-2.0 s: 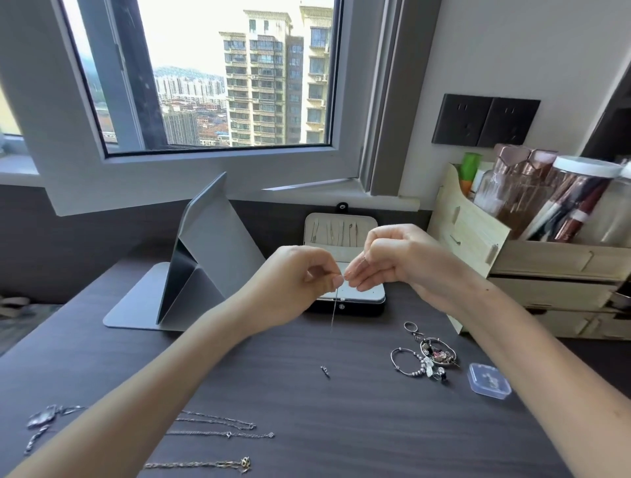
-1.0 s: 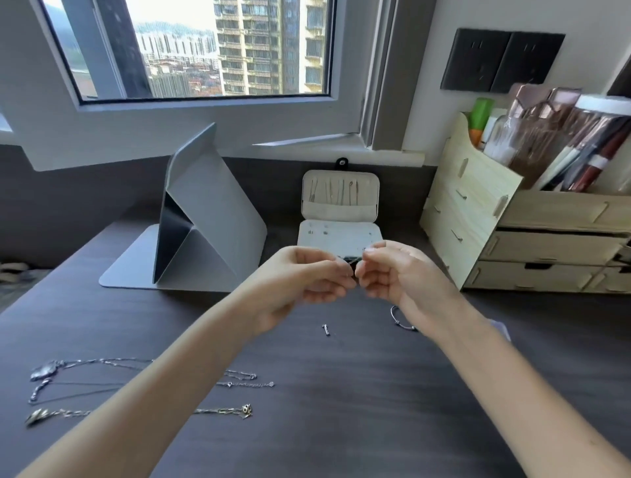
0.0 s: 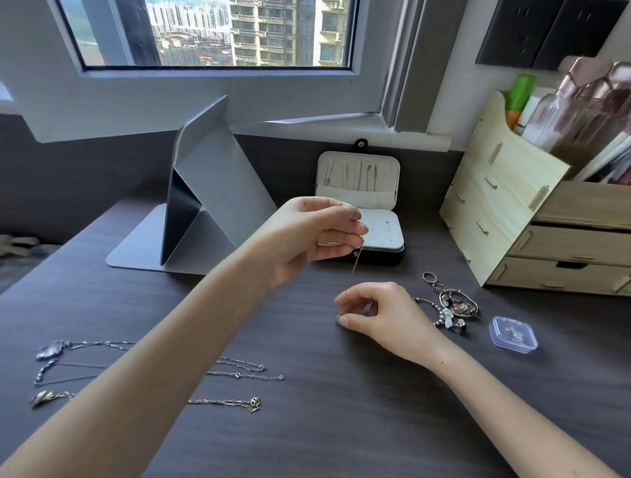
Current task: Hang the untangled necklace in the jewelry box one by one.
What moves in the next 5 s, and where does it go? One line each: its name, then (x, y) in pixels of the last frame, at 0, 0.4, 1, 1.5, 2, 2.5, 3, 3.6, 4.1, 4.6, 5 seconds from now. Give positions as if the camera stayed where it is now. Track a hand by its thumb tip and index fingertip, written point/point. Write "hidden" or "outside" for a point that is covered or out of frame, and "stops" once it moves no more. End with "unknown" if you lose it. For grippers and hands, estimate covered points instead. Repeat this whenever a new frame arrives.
thin silver necklace with small bar pendant: (353, 272) (336, 274) (370, 270) (401, 257) (362, 284) (366, 267) (424, 178) (395, 148) (392, 167) (388, 177) (389, 179)
left hand: (356, 209)/(361, 219) (327, 211)/(331, 216) (350, 271)/(346, 268) (364, 254)/(369, 253) (370, 218)/(371, 221) (445, 163)/(423, 178) (356, 162)/(371, 159) (372, 205)/(370, 204) (371, 204)/(368, 202) (379, 154)/(377, 160) (376, 167)/(371, 180)
right hand: (341, 316)/(332, 306) (345, 300)/(343, 283) (385, 230)/(372, 211) (444, 181)/(414, 155) (397, 330)/(385, 316) (367, 226)/(367, 227) (407, 76)/(411, 94) (397, 75)/(396, 89) (393, 131)/(391, 141) (389, 151)/(385, 156) (395, 154)/(399, 158)

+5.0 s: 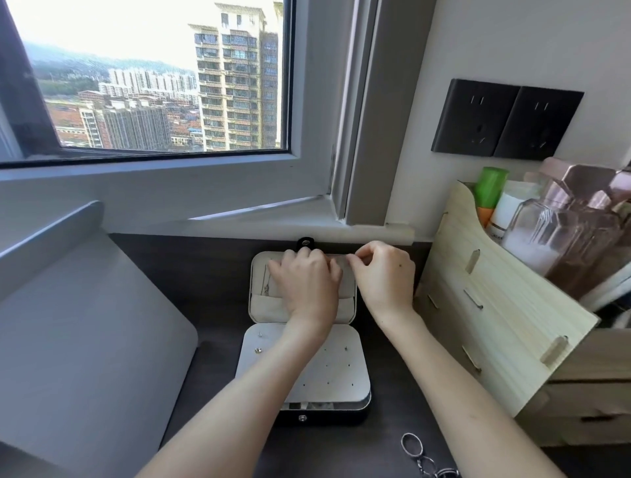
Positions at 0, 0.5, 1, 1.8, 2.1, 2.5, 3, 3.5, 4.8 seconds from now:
left hand: (329, 266)/(323, 283) (329, 274)/(322, 281) (328, 276)/(322, 290) (101, 470)/outside outside outside outside outside (263, 333)/(274, 317)
right hand: (350, 250)/(356, 254) (350, 269)/(354, 279) (355, 260)/(351, 258) outside outside outside outside outside (278, 106)/(274, 126)

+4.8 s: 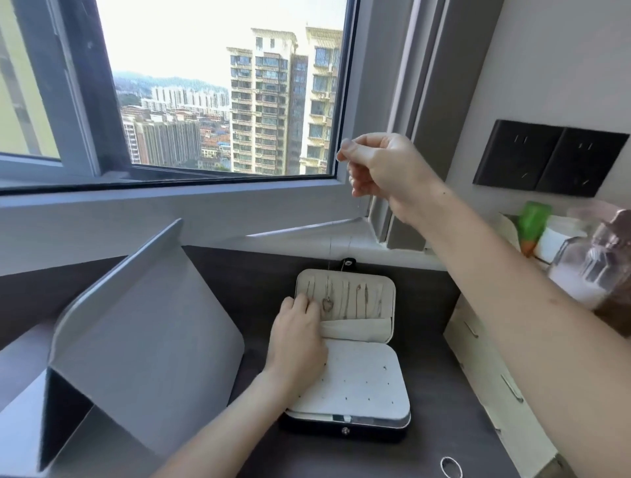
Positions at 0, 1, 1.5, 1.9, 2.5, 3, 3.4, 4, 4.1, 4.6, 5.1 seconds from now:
silver necklace with large crystal pendant: (338, 248) (330, 294) (332, 296) (329, 300) hidden hidden hidden hidden hidden hidden hidden
left hand: (304, 346)/(315, 331) (320, 272)/(322, 268) (321, 280)/(313, 291) (321, 292)/(307, 305) (269, 319)/(296, 300) outside outside outside outside outside (367, 438)/outside
right hand: (340, 143)/(335, 160) (328, 267)/(322, 275) (343, 274)/(342, 283) (341, 285)/(339, 293) (331, 319)/(314, 307) outside outside outside outside (374, 477)/outside (349, 470)/outside

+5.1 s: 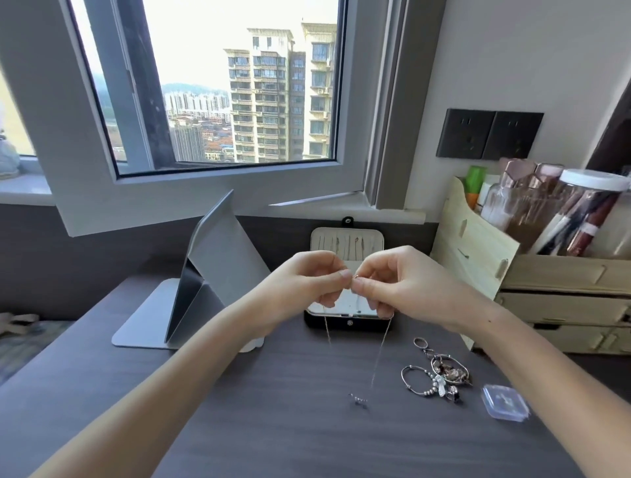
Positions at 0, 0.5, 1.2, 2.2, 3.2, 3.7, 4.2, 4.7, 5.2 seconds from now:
thin silver necklace with zigzag pendant: (355, 347) (383, 235) (368, 215) (362, 240) (361, 247) hidden hidden hidden hidden
left hand: (353, 272)/(348, 287) (330, 245)/(345, 242) (341, 269)/(346, 273) (338, 266)/(348, 266) (347, 235)/(342, 245) (341, 246)/(349, 238) (299, 285)/(314, 287) (254, 402)/(261, 402) (273, 446)/(277, 450)
right hand: (344, 281)/(350, 293) (371, 170)/(373, 185) (365, 163)/(365, 173) (357, 216)/(357, 222) (368, 234)/(368, 245) (379, 238)/(371, 226) (308, 350)/(311, 352) outside/(247, 476) (274, 420)/(277, 425)

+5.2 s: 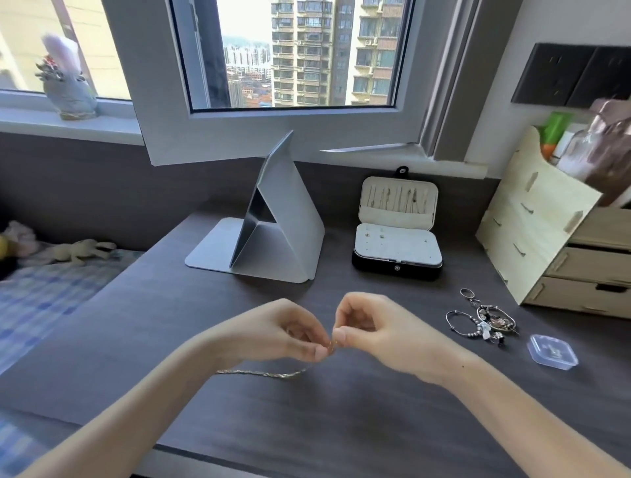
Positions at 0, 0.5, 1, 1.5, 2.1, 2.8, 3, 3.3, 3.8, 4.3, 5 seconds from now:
gold chain necklace with pendant: (256, 374) (362, 335) (414, 255) (454, 172) (438, 151) (431, 182) (430, 189) (430, 180) (428, 184) (427, 198) (424, 200)
left hand: (331, 351)/(334, 354) (382, 259)/(372, 264) (414, 198)/(408, 206) (410, 191)/(424, 186) (406, 236)/(409, 228) (407, 224)/(410, 218) (409, 211)/(411, 211) (413, 176)/(415, 171) (421, 162)/(420, 157) (420, 180)/(424, 180) (413, 186)/(409, 195)
right hand: (333, 331)/(336, 334) (386, 276)/(362, 267) (416, 182)/(437, 207) (442, 107)/(443, 121) (436, 95)/(437, 104) (432, 146)/(431, 154) (429, 161)/(427, 168) (431, 143)/(426, 149) (427, 148)/(423, 154) (429, 177)/(427, 174) (437, 188)/(435, 192)

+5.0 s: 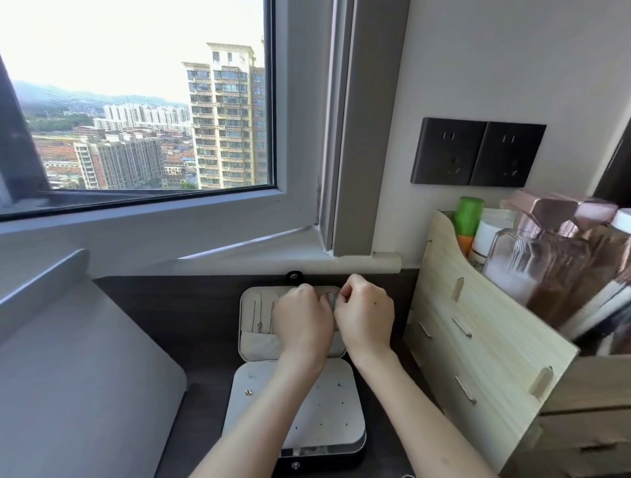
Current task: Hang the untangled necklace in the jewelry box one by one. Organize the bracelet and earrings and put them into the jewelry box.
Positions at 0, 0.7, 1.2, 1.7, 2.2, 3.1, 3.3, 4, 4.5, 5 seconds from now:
white perforated earring panel of jewelry box: (311, 406) (311, 406) (311, 406) (305, 406) (301, 364) (292, 329) stops
silver beaded bracelet: outside outside outside outside outside (308, 403) stops
plain silver bangle: outside outside outside outside outside outside outside outside (354, 439) (322, 415)
left hand: (315, 290)/(311, 302) (312, 324)/(310, 330) (312, 331)/(329, 312) (288, 436)/(277, 423) (251, 354)/(243, 372) (280, 434)/(297, 428) outside outside outside/(267, 442) (290, 434)/(295, 434)
right hand: (347, 290)/(345, 296) (340, 291)/(335, 284) (345, 295)/(351, 286) outside outside (379, 406)/(370, 406) outside outside (369, 449)/(370, 467) (336, 410)/(331, 435)

